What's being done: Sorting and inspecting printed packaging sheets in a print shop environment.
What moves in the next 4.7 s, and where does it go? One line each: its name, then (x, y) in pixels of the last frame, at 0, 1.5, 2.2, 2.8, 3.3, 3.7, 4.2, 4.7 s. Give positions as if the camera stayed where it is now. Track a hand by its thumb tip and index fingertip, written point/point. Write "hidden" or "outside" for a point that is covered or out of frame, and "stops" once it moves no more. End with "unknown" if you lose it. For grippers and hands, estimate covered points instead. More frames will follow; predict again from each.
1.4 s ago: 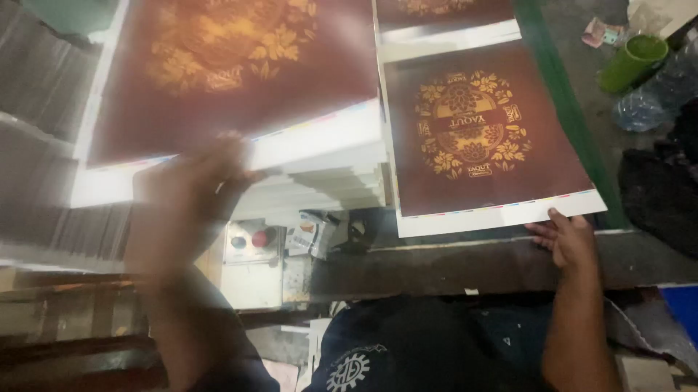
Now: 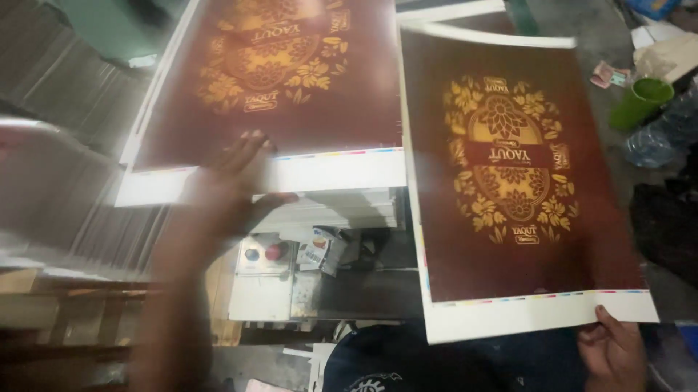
maroon and gold printed sheet: (508, 163) (473, 54) (473, 54) (473, 54) (473, 54) (473, 54) hidden hidden
maroon and gold printed sheet: (273, 49) (340, 60) (492, 134) (494, 187) (475, 148) (519, 115) stops
maroon and gold printed sheet: hidden hidden (260, 48) (259, 44) (276, 53) (334, 74) (404, 88) (512, 158)
left hand: (293, 207)/(267, 153) (405, 210)/(409, 170) (281, 171)/(260, 123) (228, 125)/(226, 111) (239, 128)/(235, 160) (379, 232)/(369, 206) (362, 283)/(346, 231) (278, 159)/(271, 116)
right hand: (600, 308)/(608, 293) (518, 224)/(515, 184) (586, 280)/(592, 269) (595, 301)/(599, 291) (562, 238)/(561, 231) (508, 220)/(510, 202) (526, 228)/(523, 206) (600, 299)/(606, 286)

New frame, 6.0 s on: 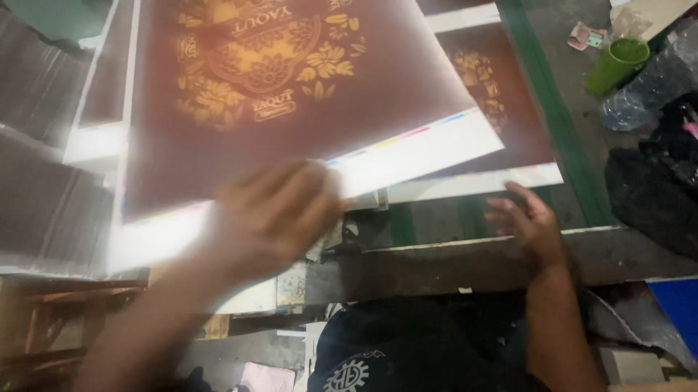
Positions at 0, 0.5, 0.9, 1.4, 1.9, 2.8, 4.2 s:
maroon and gold printed sheet: (267, 38) (334, 39) (456, 108) (482, 163) (465, 124) hidden (437, 17)
maroon and gold printed sheet: (105, 71) (105, 71) (105, 71) (105, 71) (167, 23) (333, 38) (464, 130)
maroon and gold printed sheet: hidden hidden hidden hidden (290, 44) (290, 44) (220, 32)
left hand: (339, 207)/(329, 189) (381, 263)/(368, 206) (244, 115)/(237, 86) (236, 131)/(221, 96) (168, 63)/(170, 72) (410, 275)/(393, 223) (236, 109)/(218, 134)
right hand: (506, 203)/(508, 185) (483, 201)/(478, 190) (550, 249)/(553, 232) (586, 269)/(591, 257) (552, 212)/(556, 200) (484, 200)/(483, 174) (548, 210)/(555, 201)

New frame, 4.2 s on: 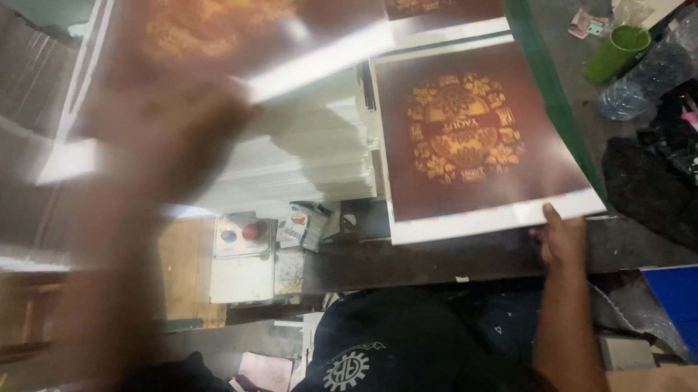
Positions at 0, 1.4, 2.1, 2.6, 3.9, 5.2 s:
maroon and gold printed sheet: (464, 125) hidden (443, 12) (443, 12) hidden hidden
maroon and gold printed sheet: (218, 22) (466, 85) (476, 149) (458, 107) hidden outside
maroon and gold printed sheet: hidden (214, 28) (161, 13) (237, 30) (499, 129) (429, 12)
maroon and gold printed sheet: hidden hidden (296, 33) (296, 33) (296, 33) outside
left hand: (236, 102)/(217, 128) (269, 121)/(252, 76) (167, 53)/(184, 50) (289, 140)/(277, 126) (252, 131)/(227, 101) (193, 80)/(198, 73)
right hand: (546, 205)/(552, 196) (556, 236)/(559, 227) (564, 254)/(567, 238) (542, 189)/(545, 181) (590, 266)/(598, 259) (527, 219)/(533, 207)

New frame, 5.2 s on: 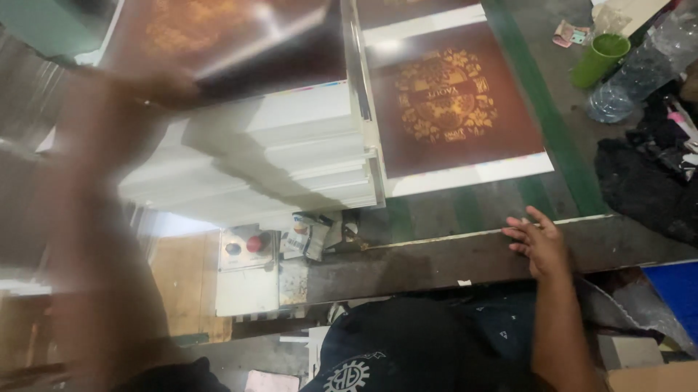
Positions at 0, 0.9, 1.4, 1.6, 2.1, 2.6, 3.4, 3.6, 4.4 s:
maroon and gold printed sheet: (196, 22) (367, 38) (491, 112) (493, 139) (453, 119) (449, 20) stops
maroon and gold printed sheet: (300, 60) (300, 60) (300, 60) (300, 60) (201, 41) (240, 28) (454, 142) (486, 165) (450, 110)
maroon and gold printed sheet: hidden hidden hidden hidden (220, 25) (220, 25) (220, 25) (220, 25) (184, 31)
left hand: (190, 99)/(195, 92) (332, 275)/(328, 220) (248, 140)/(210, 89) (227, 124)/(202, 114) (204, 87)/(197, 46) (276, 137)/(262, 138) (241, 138)/(214, 97) (255, 137)/(220, 98) (204, 92)/(203, 101)
right hand: (525, 221)/(530, 209) (496, 194)/(494, 179) (584, 254)/(580, 247) (583, 261)/(584, 254) (516, 195)/(516, 187) (471, 193)/(466, 179) (553, 258)/(560, 240) (579, 275)/(588, 261) (523, 191)/(530, 186)

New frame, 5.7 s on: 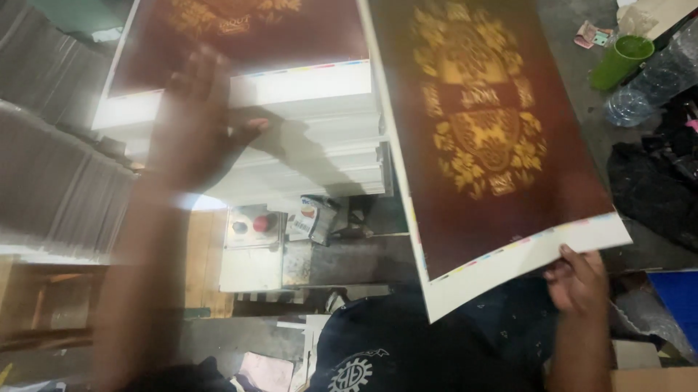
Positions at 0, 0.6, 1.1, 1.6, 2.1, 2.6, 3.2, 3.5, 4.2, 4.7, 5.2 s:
maroon and gold printed sheet: (480, 100) (481, 151) outside outside outside outside outside outside hidden hidden hidden
maroon and gold printed sheet: (240, 20) (216, 16) (186, 1) (325, 17) (388, 27) (507, 105) (475, 135) (459, 101) (438, 6) stops
maroon and gold printed sheet: hidden (329, 38) (329, 38) (329, 38) (329, 38) (329, 38) (212, 17) (218, 3) hidden (467, 54) (478, 149)
left hand: (260, 124)/(218, 57) (229, 81)/(225, 79) (201, 60)/(203, 86) (396, 200)/(402, 163) (299, 185)/(270, 139) (279, 118)/(238, 67) (231, 75)/(232, 78) (237, 104)/(238, 86) (400, 190)/(405, 156) (291, 184)/(276, 158) (277, 115)/(235, 83)
right hand: (565, 247)/(568, 232) (552, 250)/(557, 239) (531, 193)/(546, 188) (456, 193)/(449, 162) (522, 181)/(519, 161) (585, 254)/(582, 237) (538, 228)/(541, 217) (515, 175)/(517, 170) (456, 204)/(448, 162) (549, 216)/(556, 195) (552, 252)/(560, 235)

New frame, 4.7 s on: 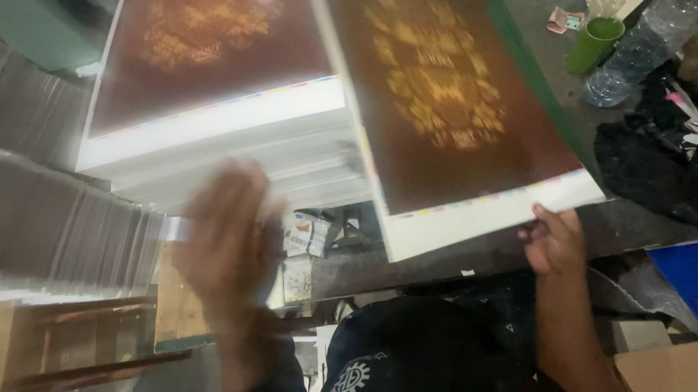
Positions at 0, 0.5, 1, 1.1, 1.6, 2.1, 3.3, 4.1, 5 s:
maroon and gold printed sheet: (436, 63) (460, 149) (441, 112) (435, 106) (435, 106) (435, 106) (435, 106) hidden hidden
maroon and gold printed sheet: (213, 27) (213, 27) (188, 51) (184, 47) (269, 28) (418, 40) (438, 113) stops
maroon and gold printed sheet: hidden hidden hidden (309, 79) (309, 79) (309, 79) (157, 51) (329, 36) (470, 158)
maroon and gold printed sheet: hidden hidden hidden hidden hidden hidden (283, 57) (283, 57) (197, 55)
left hand: (280, 202)/(263, 179) (262, 135)/(218, 109) (239, 127)/(214, 120) (233, 122)/(223, 123) (391, 154)/(354, 153) (424, 307)/(390, 247) (227, 86)/(217, 94) (448, 292)/(419, 222) (249, 119)/(223, 118)
right hand: (538, 206)/(542, 185) (546, 241)/(552, 223) (514, 177)/(513, 175) (513, 184)/(512, 175) (456, 192)/(447, 157) (534, 198)/(539, 180) (527, 205)/(541, 197) (480, 173)/(476, 152) (568, 252)/(571, 242)

